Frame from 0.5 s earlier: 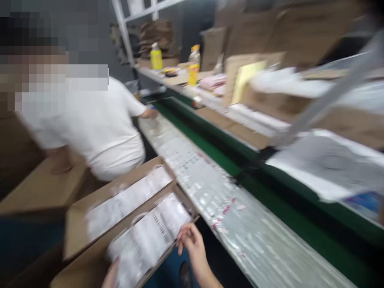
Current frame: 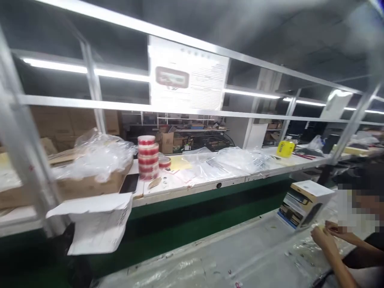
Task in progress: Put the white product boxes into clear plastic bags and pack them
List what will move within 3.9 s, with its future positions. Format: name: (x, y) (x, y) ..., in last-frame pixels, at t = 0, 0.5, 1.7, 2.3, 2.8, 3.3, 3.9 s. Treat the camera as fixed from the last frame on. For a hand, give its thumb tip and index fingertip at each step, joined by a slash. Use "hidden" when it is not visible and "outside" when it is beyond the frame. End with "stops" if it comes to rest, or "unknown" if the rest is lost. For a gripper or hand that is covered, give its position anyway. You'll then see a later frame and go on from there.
clear plastic bag: (201, 166) (201, 166) (245, 204) (248, 287) outside outside outside

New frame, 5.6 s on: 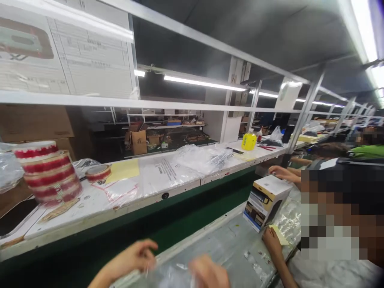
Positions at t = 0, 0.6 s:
clear plastic bag: (171, 276) outside
left hand: (154, 258)/(158, 245) outside
right hand: (196, 256)/(184, 250) outside

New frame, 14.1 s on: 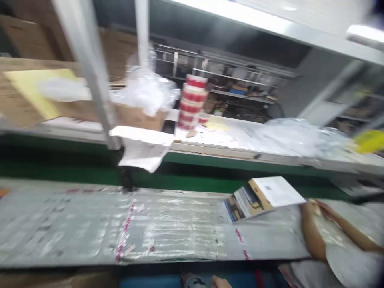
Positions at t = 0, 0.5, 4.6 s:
white product box: (264, 199) (270, 193) (269, 194)
clear plastic bag: hidden (272, 128) outside

